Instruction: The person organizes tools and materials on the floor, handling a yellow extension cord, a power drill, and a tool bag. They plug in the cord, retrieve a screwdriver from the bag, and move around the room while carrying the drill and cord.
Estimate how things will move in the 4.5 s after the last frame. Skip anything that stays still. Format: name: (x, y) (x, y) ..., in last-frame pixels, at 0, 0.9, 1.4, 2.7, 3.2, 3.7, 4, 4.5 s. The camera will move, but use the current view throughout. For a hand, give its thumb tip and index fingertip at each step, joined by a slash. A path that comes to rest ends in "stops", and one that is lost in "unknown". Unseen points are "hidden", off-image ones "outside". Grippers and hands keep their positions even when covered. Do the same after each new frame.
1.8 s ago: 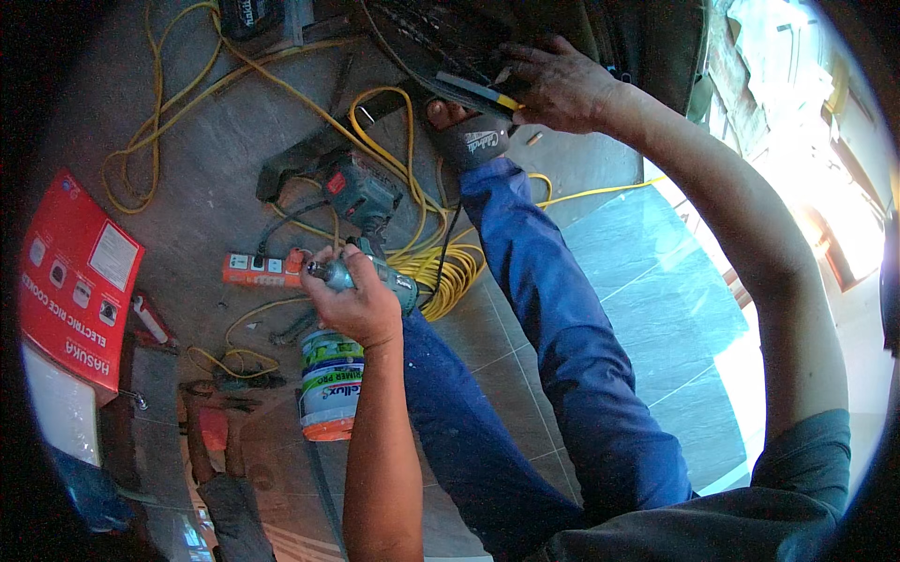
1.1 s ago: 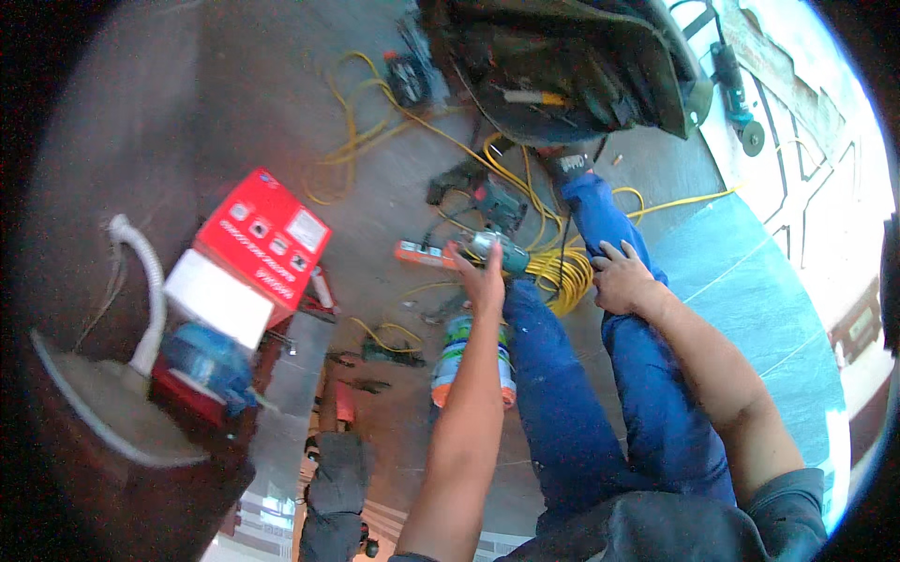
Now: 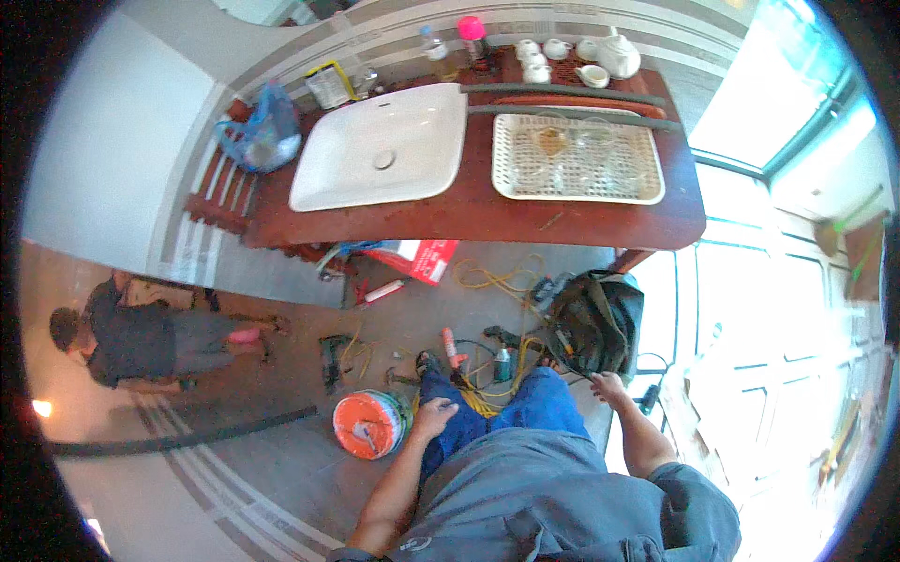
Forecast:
left hand: (458, 407)/(449, 403) (452, 352)/(459, 355) (486, 340)/(488, 341) (514, 332)/(512, 335) stops
right hand: (591, 375)/(592, 382) (502, 324)/(508, 324) (503, 356)/(510, 359) (507, 349)/(511, 353) (514, 362)/(519, 356) (513, 356)/(519, 353) (512, 354)/(517, 351) (502, 352)/(513, 352)

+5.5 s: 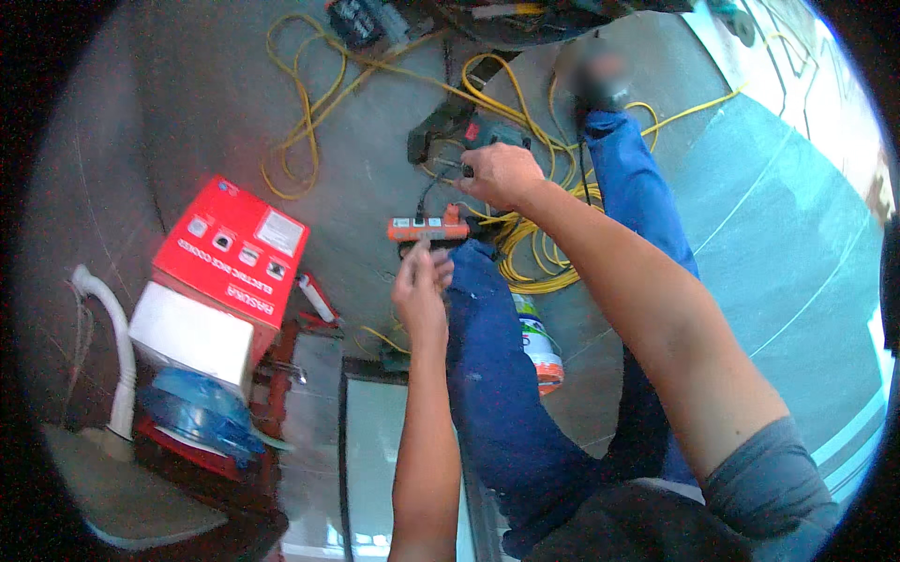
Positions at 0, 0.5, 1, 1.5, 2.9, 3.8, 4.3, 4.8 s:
teal cordless drill: (495, 139) (508, 155) (739, 49) hidden hidden hidden hidden hidden
left hand: (419, 251)/(427, 243) (489, 438)/(401, 353) unknown
right hand: (465, 187)/(473, 172) (476, 191)/(493, 190) (761, 92)/(748, 115) unknown

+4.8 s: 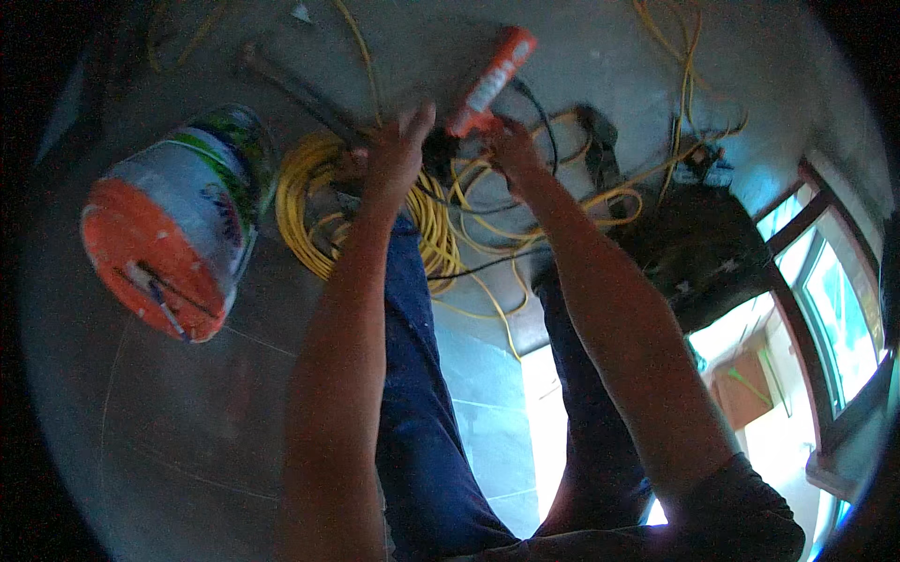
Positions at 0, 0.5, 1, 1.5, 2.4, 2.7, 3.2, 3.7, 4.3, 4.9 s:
orange power strip: (491, 81) (496, 104) (531, 120) (519, 119) (487, 106) (483, 104) (464, 88) (413, 89) (432, 125) (415, 181)
yellow power cord with orange plug: (584, 204) (574, 214) (592, 210) (599, 211) (575, 218) (562, 225) (584, 216) (607, 234) (664, 282) (632, 266)
left hand: (435, 127)/(426, 112) (521, 116)/(475, 133) (544, 145)/(511, 146) (529, 134)/(503, 151) (463, 214)/(443, 195) (463, 252)/(452, 234) (203, 227)/(224, 226) (259, 294)/(277, 298) (281, 337)/(296, 351) (346, 424)/(334, 440)
right hand: (487, 118)/(480, 119) (471, 175)/(479, 180) (500, 202)/(502, 201) (500, 198)/(502, 205) (548, 225)/(542, 229) (542, 248)/(539, 254) (567, 219)/(568, 226) (579, 231)/(581, 228) (657, 284)/(650, 285) (596, 249)/(591, 254)

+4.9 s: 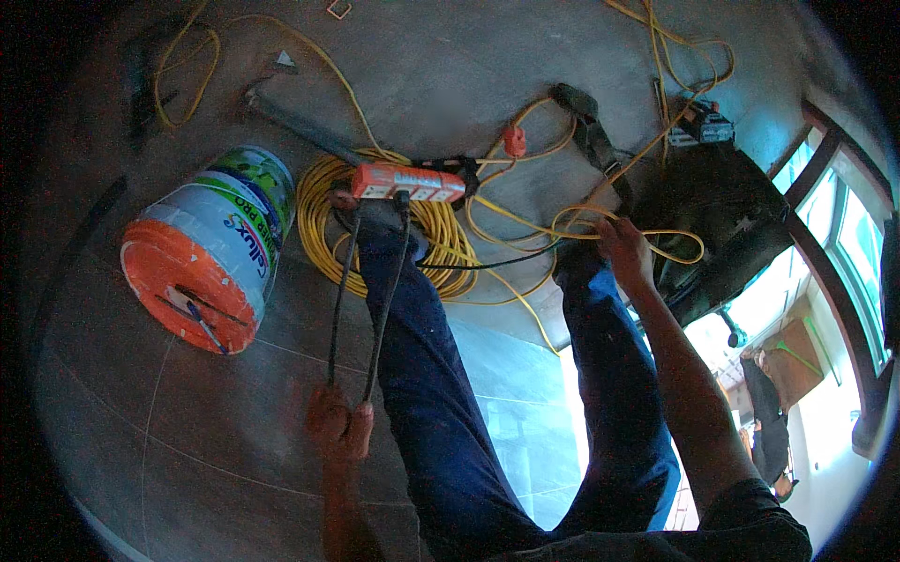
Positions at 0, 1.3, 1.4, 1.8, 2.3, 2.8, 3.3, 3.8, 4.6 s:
orange power strip: (408, 183) (417, 126) stops
yellow power cord with orange plug: (619, 230) (391, 226) (391, 226) (103, 149) (116, 145) hidden hidden hidden outside
dark green corded hammer drill: (145, 77) (145, 77) (145, 77) (145, 77) (143, 84) hidden hidden hidden outside
left hand: (363, 401)/(355, 417) (297, 333)/(272, 306) (189, 258)/(158, 250) (138, 182)/(128, 187) (143, 170)/(143, 168) (178, 175)/(166, 171) (350, 274)/(328, 219) (654, 386)/(618, 356) unknown
right hand: (601, 225)/(600, 232) (471, 95)/(493, 66) (411, 57)/(433, 15) (207, 44)/outside (217, 43)/(238, 31) unknown

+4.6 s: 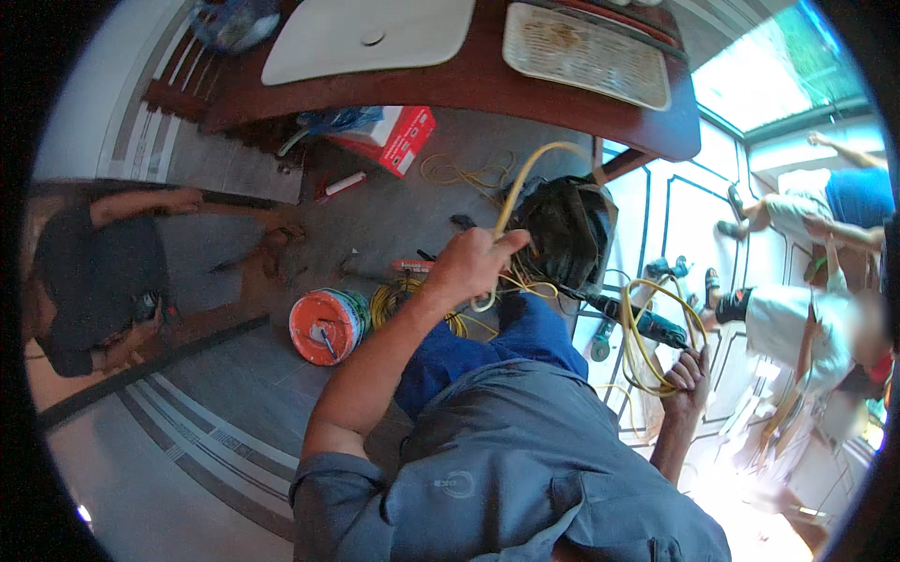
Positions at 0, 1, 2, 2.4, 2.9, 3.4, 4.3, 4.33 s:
yellow power cord with orange plug: (654, 344) (734, 389) (735, 399) (793, 421) (762, 394) (772, 413) (756, 390) (754, 384)
dark green corded hammer drill: (640, 320) (692, 344) (717, 367) (745, 384) (723, 374) (719, 400) (695, 385) (689, 378)
left hand: (524, 233)/(497, 268) (721, 390)/(708, 452) (626, 369)/(627, 347) (542, 355)/(533, 350) (603, 434)/(589, 436) (538, 380)/(524, 378) (584, 365)/(569, 379) (589, 369)/(574, 384)
right hand: (709, 348)/(702, 360) (688, 388)/(666, 383) (776, 434)/(776, 420) (814, 462)/(819, 447) (771, 409)/(769, 405) (772, 438)/(772, 433) (739, 409)/(736, 416) (734, 403)/(732, 411)

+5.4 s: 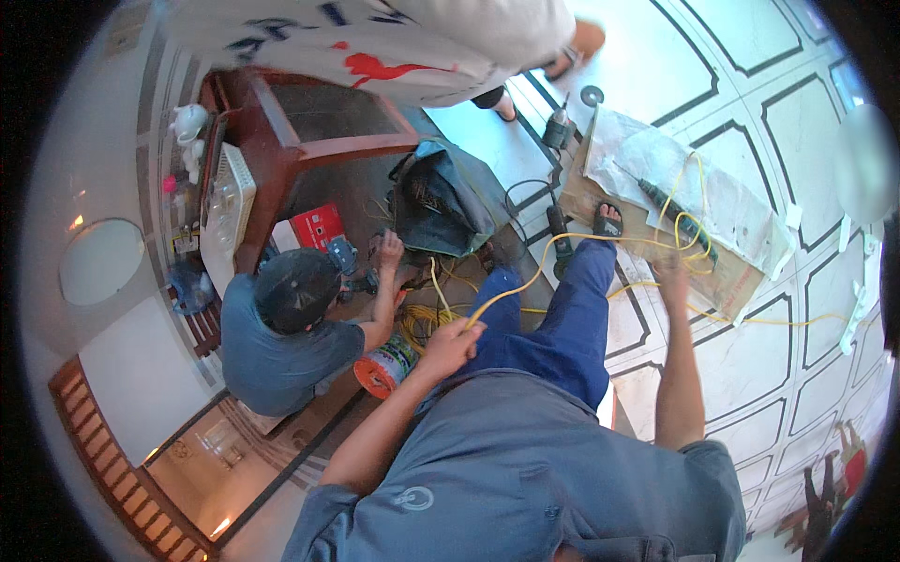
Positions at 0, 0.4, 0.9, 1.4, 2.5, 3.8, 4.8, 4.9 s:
yellow power cord with orange plug: (619, 242) (490, 334) (578, 347) (539, 244) (602, 406) outside (692, 355) (685, 367)
left hand: (473, 333)/(476, 339) (472, 340)/(461, 329) (454, 356)/(449, 355) (533, 274)/(560, 277) (467, 291)/(468, 298) (589, 320)/(591, 279) (493, 303)/(485, 309) (509, 317)/(506, 326)
right hand: (643, 266)/(657, 252) (498, 346)/(508, 335) (849, 372)/(835, 395) (600, 317)/(574, 314) unknown

